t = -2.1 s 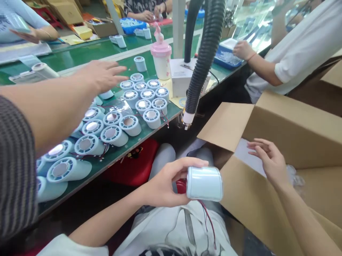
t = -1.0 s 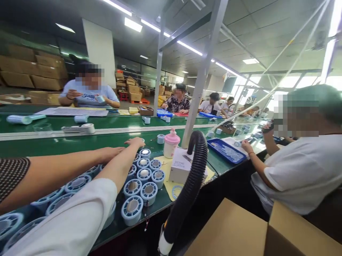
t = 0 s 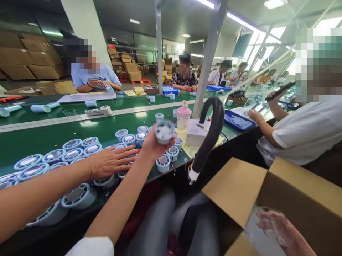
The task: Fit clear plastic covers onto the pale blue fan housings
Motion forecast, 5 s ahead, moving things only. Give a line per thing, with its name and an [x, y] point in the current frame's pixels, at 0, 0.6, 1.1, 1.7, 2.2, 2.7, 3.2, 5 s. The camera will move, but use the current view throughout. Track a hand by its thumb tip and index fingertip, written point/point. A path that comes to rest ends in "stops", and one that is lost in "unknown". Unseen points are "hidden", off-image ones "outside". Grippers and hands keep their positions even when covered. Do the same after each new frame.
pale blue fan housing: [165, 132] [198, 241] [212, 243] [210, 247] [209, 249] [209, 251] [209, 251] [159, 113]
clear plastic cover: [266, 226] [219, 240] [224, 250] [222, 255] outside outside outside hidden
left hand: [162, 119]/[175, 129] [208, 249]/[207, 238] outside/[221, 227] outside/[219, 224] outside/[219, 228] outside/[218, 230] outside/[217, 233] [169, 116]/[166, 113]
right hand: [280, 221]/[258, 216] [216, 252]/[215, 255] [229, 240]/[230, 252] outside/[221, 241] outside/[220, 238] [225, 241]/[219, 249] [222, 227]/outside unknown

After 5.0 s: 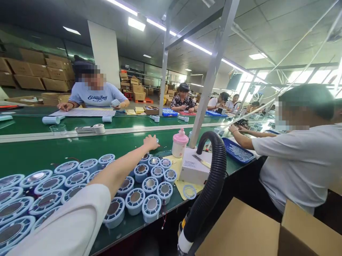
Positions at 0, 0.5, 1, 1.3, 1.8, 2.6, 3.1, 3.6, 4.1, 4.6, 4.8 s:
pale blue fan housing: [156, 142] [158, 152] [158, 152] [158, 152] [158, 152] [158, 152] [158, 152] [158, 152] [158, 152] hidden hidden
pale blue fan housing: hidden [167, 163] [163, 255] outside outside outside outside outside outside outside outside
left hand: [166, 143]/[164, 140] [174, 158]/[172, 158] [164, 223]/[170, 239] outside outside outside outside outside/[182, 251] outside unknown

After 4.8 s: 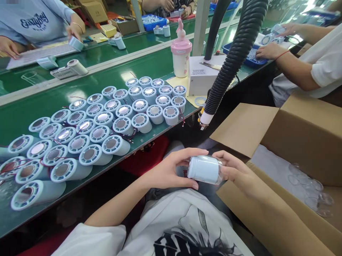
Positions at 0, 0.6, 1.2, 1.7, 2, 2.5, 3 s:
pale blue fan housing: [204, 169] [201, 140] [197, 148] [197, 167] [196, 168] [197, 174] [199, 176]
clear plastic cover: [213, 171] [205, 143] [202, 149] [204, 168] [202, 169] [203, 175] [204, 177]
left hand: [198, 192]/[208, 154] [199, 144]/[200, 127] [191, 164]/[195, 140] [193, 189]/[202, 156] [196, 187]/[199, 155] [194, 197]/[203, 156] [196, 205]/[205, 155]
right hand: [217, 166]/[211, 162] [207, 140]/[200, 143] [204, 142]/[201, 151] [209, 153]/[206, 183] [214, 175]/[200, 161] [209, 190]/[205, 163] [209, 194]/[211, 171]

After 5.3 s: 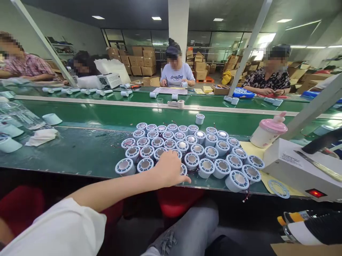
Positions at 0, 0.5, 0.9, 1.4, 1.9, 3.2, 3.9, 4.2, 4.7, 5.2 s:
pale blue fan housing: [181, 171] [182, 174] [193, 193] [210, 216] [212, 212] [228, 239] [238, 249] [240, 254] [240, 254] [254, 233]
clear plastic cover: hidden hidden hidden [237, 248] outside outside outside outside outside [258, 245]
left hand: [193, 178]/[176, 175] [184, 173]/[182, 167] [194, 174]/[198, 186] [213, 203]/[214, 216] [217, 204]/[215, 223] outside/[240, 237] outside/[251, 235] outside/[252, 240] outside/[255, 244] [251, 238]/[257, 213]

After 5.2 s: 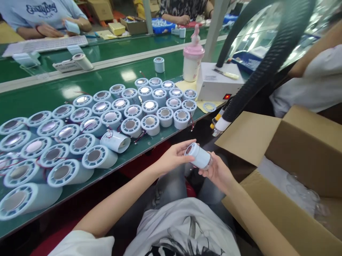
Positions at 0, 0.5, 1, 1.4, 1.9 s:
pale blue fan housing: [198, 156] [209, 142] [201, 176] [197, 177] [199, 183]
clear plastic cover: [204, 159] [214, 146] [210, 177] [206, 179] [205, 184]
left hand: [197, 160]/[198, 140] [210, 145]/[210, 134] [192, 198]/[206, 167] [196, 198]/[201, 163] [192, 205]/[202, 161]
right hand: [208, 151]/[200, 155] [215, 141]/[206, 144] [210, 162]/[203, 186] [218, 193]/[206, 163] [209, 196]/[205, 171]

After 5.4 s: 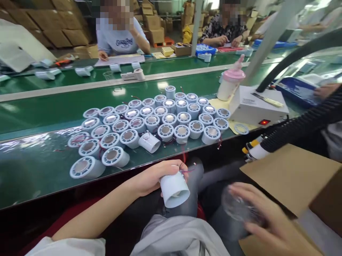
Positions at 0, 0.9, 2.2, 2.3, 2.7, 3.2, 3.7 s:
pale blue fan housing: [175, 189] [202, 184] [207, 190] [207, 190] [208, 193] [208, 194] [209, 196]
clear plastic cover: hidden [217, 190] [218, 194] [218, 195] [219, 197] [218, 198] [220, 200]
left hand: [182, 169]/[184, 177] [206, 207]/[211, 178] [204, 214]/[214, 172] [204, 215]/[214, 174] [202, 217]/[217, 179] [200, 216]/[217, 179] [201, 217]/[220, 185]

